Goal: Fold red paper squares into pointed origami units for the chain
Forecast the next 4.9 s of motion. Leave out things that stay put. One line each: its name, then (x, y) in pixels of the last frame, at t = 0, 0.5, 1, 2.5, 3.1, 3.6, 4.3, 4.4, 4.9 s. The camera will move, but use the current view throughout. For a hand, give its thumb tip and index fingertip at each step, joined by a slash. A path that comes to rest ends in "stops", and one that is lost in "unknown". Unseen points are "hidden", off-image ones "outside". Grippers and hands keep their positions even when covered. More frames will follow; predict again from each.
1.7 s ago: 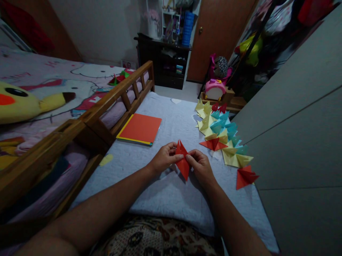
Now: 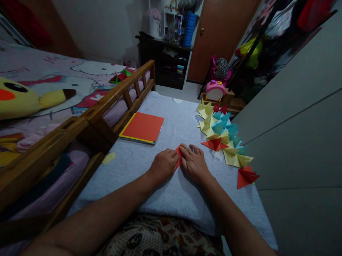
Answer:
left hand: (178, 160)/(179, 161) (178, 161)/(179, 161) (178, 160)/(178, 162) (174, 158)/(176, 159) (173, 154)/(172, 156) (174, 153)/(172, 155) (176, 162)/(178, 163) (175, 163)/(179, 162) (174, 166)/(180, 160)
right hand: (182, 157)/(179, 148) (184, 159)/(177, 151) (183, 153)/(182, 143) (184, 161)/(181, 159) (183, 153)/(184, 157) (184, 153)/(185, 157) (182, 154)/(180, 154) (180, 157)/(176, 156) (180, 157)/(175, 151)

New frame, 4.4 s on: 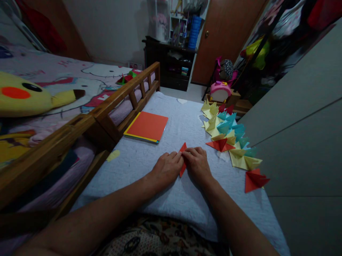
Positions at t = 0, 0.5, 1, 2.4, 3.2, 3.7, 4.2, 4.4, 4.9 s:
red folded origami paper: (183, 159) (183, 160) (181, 160) (183, 158) (184, 158) (181, 159) (180, 160) (175, 157) (182, 159)
right hand: (184, 157)/(180, 156) (184, 157)/(179, 150) (186, 157)/(180, 150) (191, 162)/(183, 155) (191, 160)/(189, 157) (187, 159)/(187, 157) (187, 165)/(181, 155) (193, 164)/(186, 148) (190, 156)/(186, 159)

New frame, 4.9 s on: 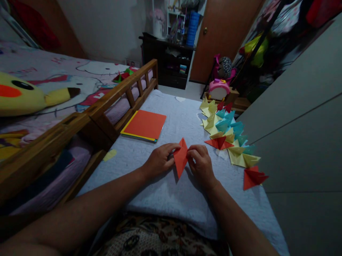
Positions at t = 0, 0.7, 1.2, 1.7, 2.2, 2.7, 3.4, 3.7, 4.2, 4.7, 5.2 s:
left hand: (177, 156)/(182, 150) (175, 159)/(176, 160) (175, 154)/(173, 156) (175, 152)/(173, 155) (181, 161)/(184, 159) (179, 164)/(186, 159) (174, 160)/(174, 161) (170, 157)/(173, 157) (176, 157)/(175, 157) (174, 155)/(175, 156) (178, 165)/(179, 163)
right hand: (188, 154)/(185, 158) (185, 160)/(182, 160) (186, 156)/(185, 157) (186, 155)/(186, 158) (186, 156)/(186, 159) (186, 156)/(183, 155) (181, 163)/(176, 160) (182, 164)/(175, 160) (181, 164)/(175, 159) (180, 165)/(175, 160) (183, 166)/(179, 163)

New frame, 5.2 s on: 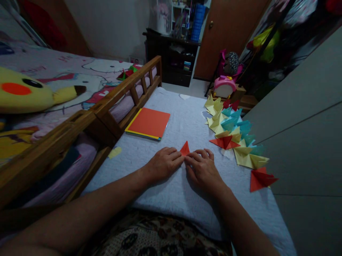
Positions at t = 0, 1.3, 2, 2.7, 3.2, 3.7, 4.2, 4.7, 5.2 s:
left hand: (182, 164)/(183, 162) (183, 167)/(188, 164) (179, 156)/(180, 148) (183, 151)/(185, 152) (187, 153)/(189, 153) (190, 151)/(189, 154) (189, 151)/(188, 153) (188, 151)/(188, 153) (191, 153)/(188, 155)
right hand: (187, 165)/(182, 162) (181, 160)/(183, 145) (189, 155)/(189, 148) (193, 159)/(189, 159) (194, 155)/(191, 153) (196, 152)/(194, 152) (195, 153)/(191, 150) (194, 154)/(193, 155) (195, 154)/(193, 158)

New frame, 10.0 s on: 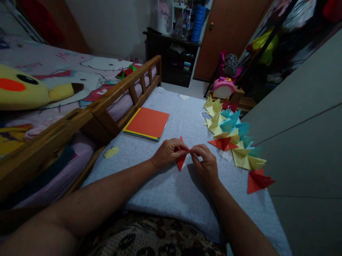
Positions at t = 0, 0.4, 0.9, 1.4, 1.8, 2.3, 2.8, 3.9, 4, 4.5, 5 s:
right hand: (193, 153)/(188, 154) (192, 152)/(188, 154) (190, 153)/(189, 154) (190, 154)/(191, 153) (191, 155)/(189, 156) (192, 155)/(190, 155) (190, 154)/(192, 151) (193, 154)/(192, 151) (192, 154)/(192, 152) (191, 153)/(192, 148) (189, 152)/(188, 152)

